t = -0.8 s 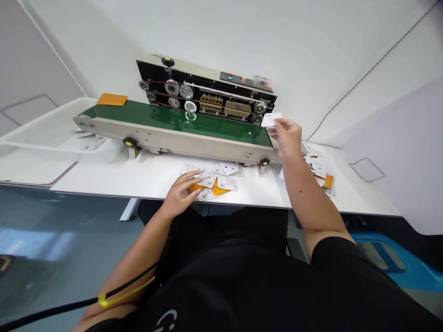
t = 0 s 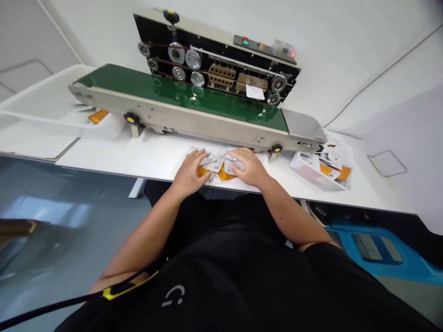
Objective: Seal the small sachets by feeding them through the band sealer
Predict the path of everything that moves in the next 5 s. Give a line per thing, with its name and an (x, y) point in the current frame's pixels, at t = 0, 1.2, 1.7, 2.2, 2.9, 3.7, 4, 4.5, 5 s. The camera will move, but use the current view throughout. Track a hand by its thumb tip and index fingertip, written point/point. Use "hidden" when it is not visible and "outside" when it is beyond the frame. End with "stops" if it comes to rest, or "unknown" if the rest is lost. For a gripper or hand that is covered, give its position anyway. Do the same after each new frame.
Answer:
white printed sachet: (212, 164) (220, 157) (287, 101) (177, 70) stops
white printed sachet: hidden hidden hidden (202, 157) (197, 154) (196, 150) (194, 155) (214, 193) (245, 137)
orange sachet: (203, 172) (204, 167) (203, 168) (206, 159) stops
left hand: (211, 173)/(210, 157) (207, 170)/(207, 161) (205, 170)/(205, 162) (196, 161)/(195, 155) (200, 160)/(199, 147) (189, 150)/(201, 144) (190, 150)/(198, 144) (209, 198)/(213, 195) (198, 196)/(196, 187)
right hand: (230, 165)/(226, 153) (229, 153)/(225, 154) (291, 103)/(294, 103) (268, 142)/(262, 139) (269, 178)/(262, 175) (266, 170)/(262, 174) (265, 170)/(260, 173) (236, 203)/(229, 191) (264, 147)/(261, 148)

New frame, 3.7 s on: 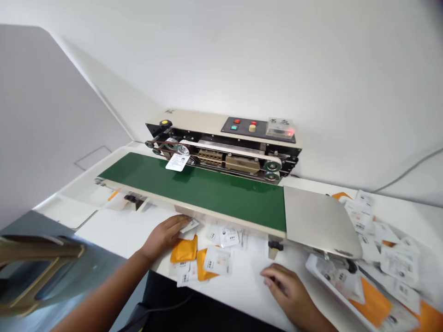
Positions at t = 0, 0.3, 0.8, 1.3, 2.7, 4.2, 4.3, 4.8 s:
white printed sachet: (190, 225) (190, 227) (189, 301) (233, 232) (150, 164) stops
white printed sachet: hidden hidden (183, 241) (183, 241) (190, 232) (278, 251) (317, 215) (302, 197)
left hand: (179, 229)/(193, 222) (181, 228)/(192, 219) (168, 328)/(178, 320) (167, 308)/(166, 295) (187, 236)/(193, 224) (176, 223)/(176, 216) (179, 224)/(180, 217) (177, 222)/(179, 219)
right hand: (267, 277)/(261, 280) (266, 275)/(261, 273) outside/(202, 313) (247, 268)/(243, 268) (217, 303)/(212, 269) (274, 252)/(276, 250) (307, 223)/(305, 218) (301, 196)/(304, 196)

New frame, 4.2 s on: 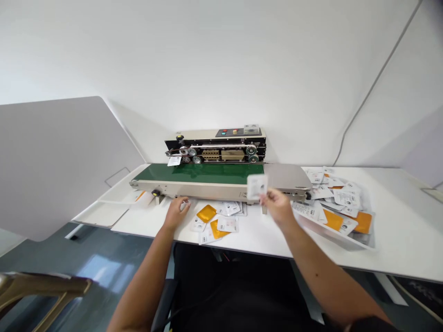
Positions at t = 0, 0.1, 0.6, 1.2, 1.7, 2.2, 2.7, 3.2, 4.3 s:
white printed sachet: (257, 186) (271, 159) (268, 160) (242, 161) stops
orange sachet: (206, 213) (206, 213) (206, 213) (206, 213) (206, 216) (193, 208) (193, 209) (192, 211) (209, 220)
left hand: (191, 204)/(190, 202) (194, 205)/(193, 203) (192, 205)/(193, 205) (197, 211)/(197, 203) (204, 219)/(209, 208) (193, 211)/(194, 215) (194, 212)/(189, 220) (193, 213)/(189, 222) (196, 224)/(198, 224)
right hand: (258, 194)/(259, 194) (272, 170)/(271, 170) (271, 163)/(272, 162) (252, 195)/(249, 192) (225, 252)/(220, 227) (227, 253)/(221, 229) (229, 252)/(223, 229) (231, 251)/(224, 229) (214, 232)/(209, 229)

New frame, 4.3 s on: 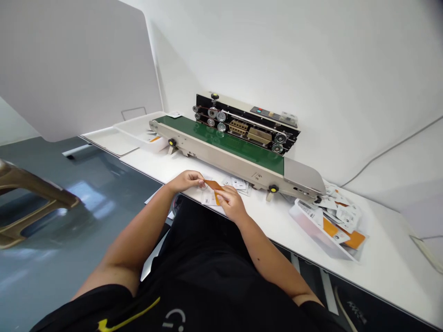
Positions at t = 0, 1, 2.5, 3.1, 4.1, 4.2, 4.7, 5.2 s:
orange sachet: (214, 185) (275, 149) (178, 116) (178, 116) (178, 116) (178, 116) hidden hidden
white printed sachet: hidden (205, 182) (210, 173) (206, 179) (292, 152) (290, 148) (289, 151) (184, 124)
left hand: (204, 183)/(203, 185) (204, 178)/(204, 180) (208, 182)/(206, 169) (199, 177)/(196, 182) (195, 175)/(195, 176) (195, 175)/(195, 176) (196, 176)/(195, 176) (208, 198)/(213, 184)
right hand: (218, 196)/(212, 192) (289, 150)/(283, 150) (215, 212)/(220, 192) (216, 197)/(216, 179) (294, 157)/(300, 155) (289, 156)/(295, 154) (288, 157)/(295, 155) (265, 175)/(263, 166)

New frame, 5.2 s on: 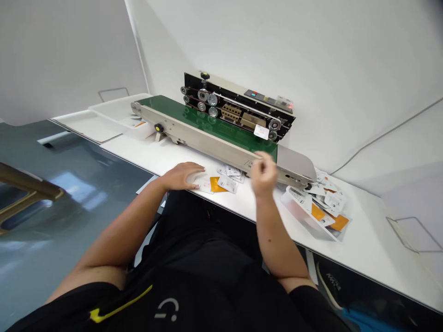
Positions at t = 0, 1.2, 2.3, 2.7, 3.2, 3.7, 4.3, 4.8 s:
white printed sachet: (203, 184) (190, 167) (275, 133) (278, 137) (283, 135) (273, 134) (288, 137) (272, 133)
left hand: (198, 187)/(203, 172) (184, 162)/(183, 165) (191, 174)/(189, 177) stops
right hand: (256, 162)/(254, 153) (212, 185)/(209, 175) (275, 148)/(274, 143) (282, 145)/(281, 141) (284, 145)/(284, 138) (278, 141)/(276, 137) (294, 143)/(294, 140) (277, 142)/(276, 138)

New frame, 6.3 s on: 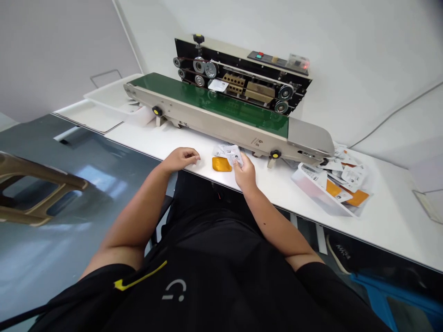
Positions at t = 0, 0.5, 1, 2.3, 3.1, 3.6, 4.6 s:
white printed sachet: (235, 157) (220, 163) (212, 172) (215, 177) (213, 179) (213, 181) (273, 103)
left hand: (201, 158)/(199, 161) (212, 162)/(209, 164) (206, 164)/(207, 161) (205, 167)/(204, 171) stops
right hand: (234, 160)/(232, 151) (221, 168)/(220, 163) (219, 173)/(217, 168) (219, 174)/(216, 170) (218, 176)/(215, 173) (219, 176)/(214, 175) (285, 105)/(285, 105)

